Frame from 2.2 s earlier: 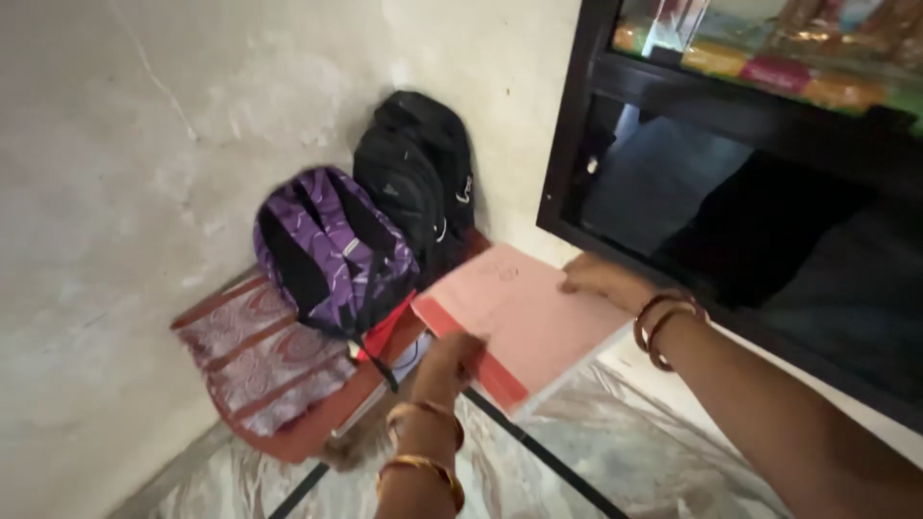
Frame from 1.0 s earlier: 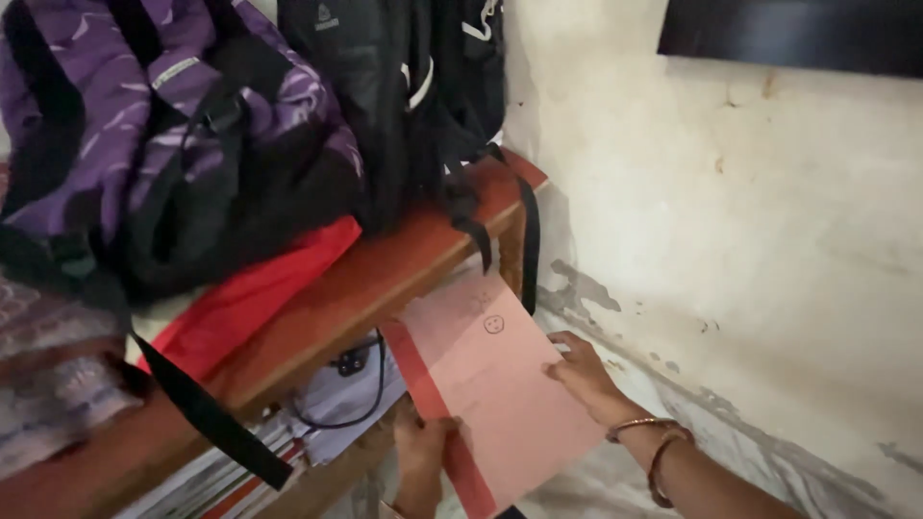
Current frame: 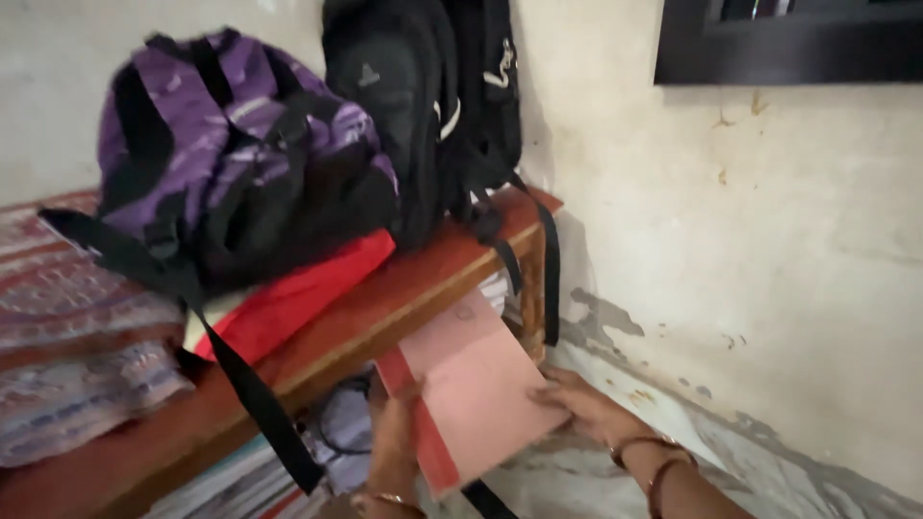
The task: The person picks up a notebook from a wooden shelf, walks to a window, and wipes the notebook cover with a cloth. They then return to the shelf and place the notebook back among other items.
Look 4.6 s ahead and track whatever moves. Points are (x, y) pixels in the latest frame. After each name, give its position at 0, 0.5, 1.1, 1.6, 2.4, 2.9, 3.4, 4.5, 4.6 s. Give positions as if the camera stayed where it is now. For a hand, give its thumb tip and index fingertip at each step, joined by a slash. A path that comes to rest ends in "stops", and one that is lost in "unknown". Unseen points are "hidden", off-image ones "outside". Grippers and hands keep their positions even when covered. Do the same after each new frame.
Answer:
pink notebook with red spine: (466, 386) (470, 391) (506, 347) (454, 358) hidden hidden hidden hidden hidden
left hand: (419, 381)/(403, 355) (412, 380)/(390, 365) (462, 384)/(460, 378) (372, 389)/(351, 386) (376, 390)/(375, 384) (414, 381)/(405, 363) (508, 353)/(512, 357) (564, 300)/(577, 316) (560, 318)/(564, 327)
right hand: (528, 389)/(524, 371) (526, 365)/(522, 346) (564, 337)/(564, 319) (490, 354)/(498, 323) (423, 413)/(412, 361) (446, 421)/(431, 387) (504, 342)/(500, 331) (569, 275)/(557, 272) (568, 293)/(550, 281)

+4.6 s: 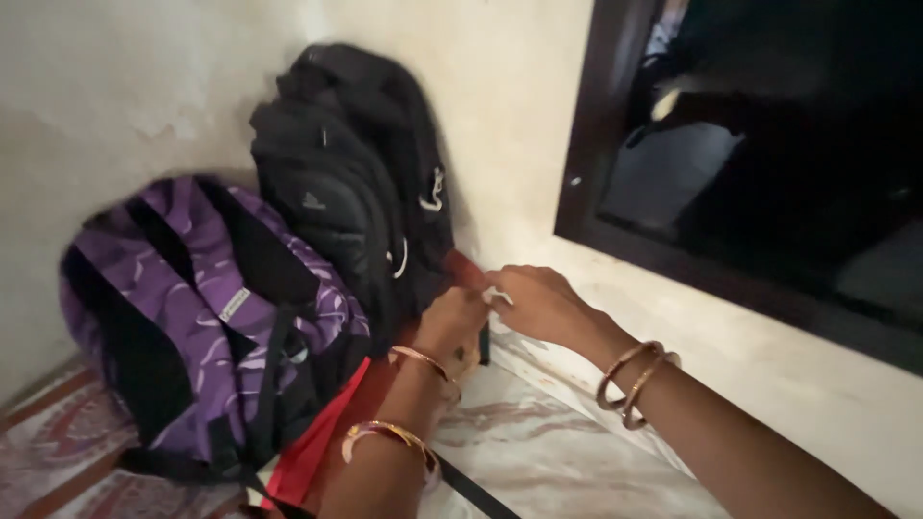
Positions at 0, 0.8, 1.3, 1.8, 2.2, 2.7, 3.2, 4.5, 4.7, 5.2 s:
left hand: (485, 306)/(487, 307) (627, 461)/(583, 430) outside unknown
right hand: (499, 305)/(481, 288) (682, 467)/(620, 391) outside unknown

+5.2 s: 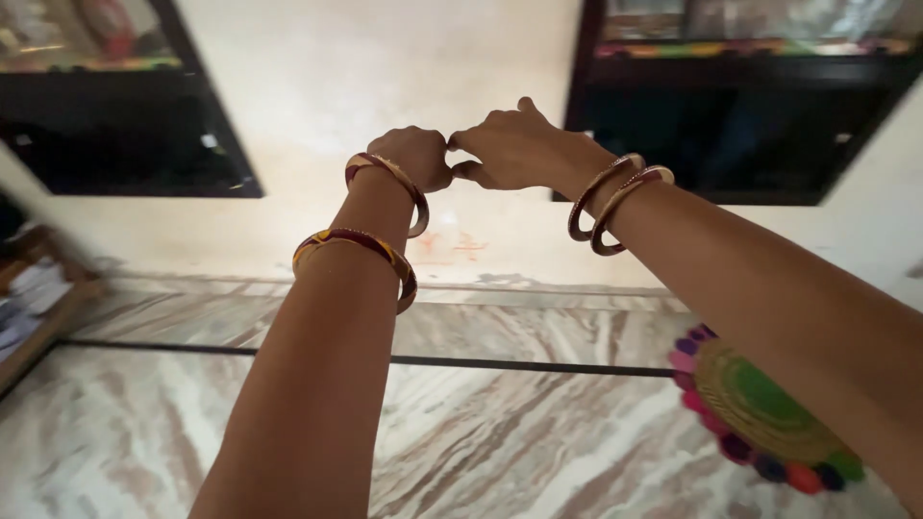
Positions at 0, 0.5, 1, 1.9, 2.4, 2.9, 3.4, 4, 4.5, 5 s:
left hand: (452, 169)/(433, 164) (687, 151)/(667, 146) (871, 114)/(858, 108) outside outside outside outside outside outside outside
right hand: (460, 178)/(458, 155) (702, 156)/(700, 145) (892, 115)/(890, 109) outside outside outside outside outside outside outside

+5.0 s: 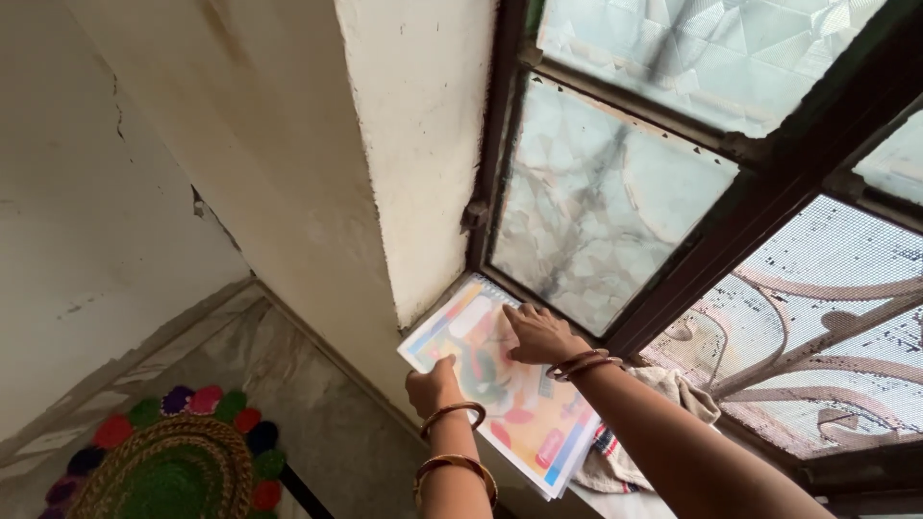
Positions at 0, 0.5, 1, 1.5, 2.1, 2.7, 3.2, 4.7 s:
colorful spiral notebook: (505, 386) (501, 350) (497, 283) (479, 313) (469, 311) (469, 327) (474, 321) (449, 330)
left hand: (452, 357)/(424, 377) (462, 308)/(451, 292) (438, 244)/(445, 236) (432, 297)/(431, 280) (424, 308)/(419, 285) (427, 311)/(416, 289) (433, 321)/(422, 309) (416, 297)/(425, 300)
right hand: (511, 360)/(508, 305) (514, 304)/(531, 236) (567, 249)/(564, 224) (548, 275)/(548, 259) (518, 269)/(514, 223) (460, 296)/(450, 253) (461, 294)/(448, 246) (494, 335)/(469, 292)

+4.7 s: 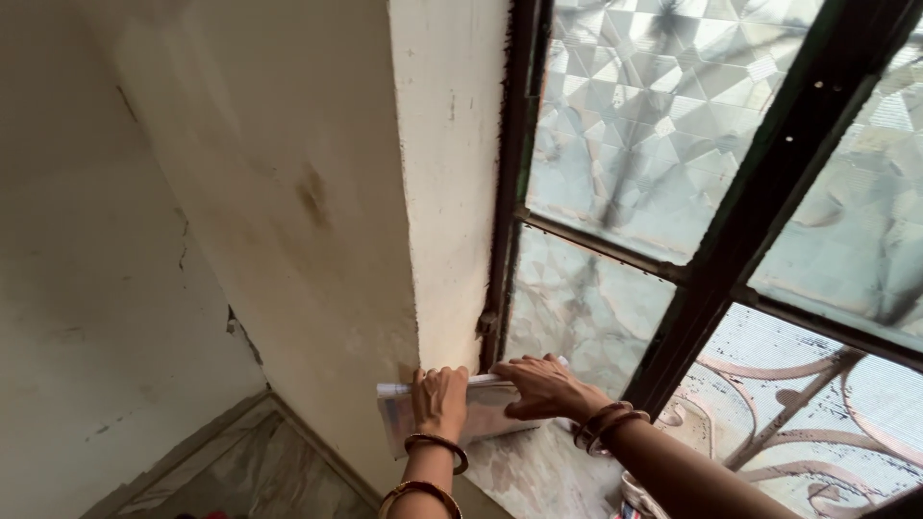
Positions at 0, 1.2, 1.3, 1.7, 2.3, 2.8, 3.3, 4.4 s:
colorful spiral notebook: (483, 409) (481, 422) (483, 420) (490, 406) (489, 416) (507, 418) (505, 423) (541, 420)
left hand: (453, 384)/(459, 387) (449, 377)/(447, 374) (456, 372)/(455, 365) (425, 364)/(430, 347) (456, 374)/(470, 361) (456, 362)/(467, 359) (446, 385)/(434, 356) (510, 365)/(480, 344)
right hand: (519, 411)/(496, 378) (468, 392)/(457, 377) (472, 391)/(471, 374) (502, 366)/(494, 351) (508, 386)/(490, 350) (543, 372)/(534, 371) (537, 390)/(535, 375) (560, 394)/(566, 377)

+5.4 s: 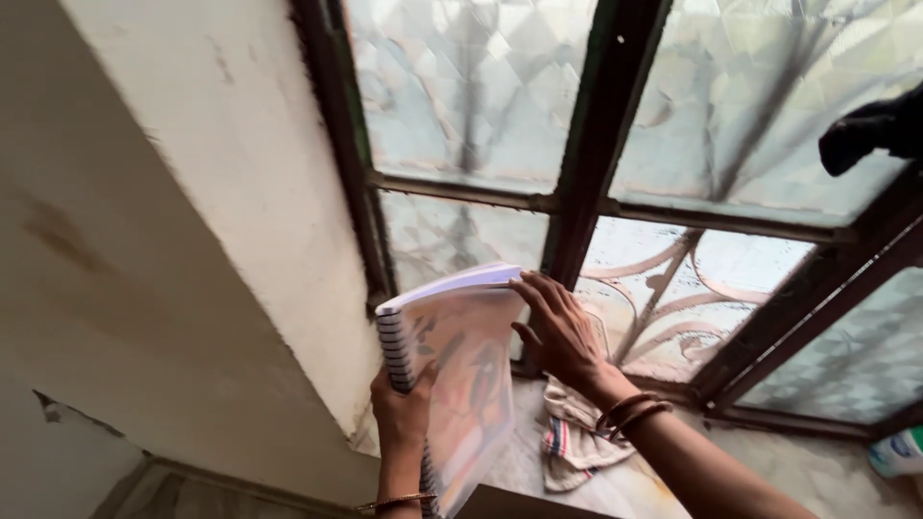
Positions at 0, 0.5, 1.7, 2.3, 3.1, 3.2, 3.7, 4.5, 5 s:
colorful spiral notebook: (456, 378) (441, 385) (421, 392) (403, 340) (424, 369) (429, 373) (444, 370) (421, 353) (401, 278)
cream cloth with red and blue stripes: (580, 437) (602, 428) (519, 356) (456, 405) (491, 423) (491, 427) (507, 427) (510, 399) (421, 415)
left hand: (433, 364)/(422, 352) (418, 378)/(393, 358) (387, 362)/(378, 325) (422, 350)/(420, 334) (398, 343)/(371, 351) (398, 330)/(362, 374) (427, 332)/(417, 346) (412, 331)/(397, 323) (399, 334)/(387, 334)
right hand: (517, 327)/(514, 280) (556, 404)/(556, 348) (422, 297)/(381, 242) (410, 253)/(390, 217) (438, 301)/(462, 313) (438, 309)/(463, 322) (466, 320)/(487, 325) (498, 260)/(499, 301) (390, 327)/(379, 298)

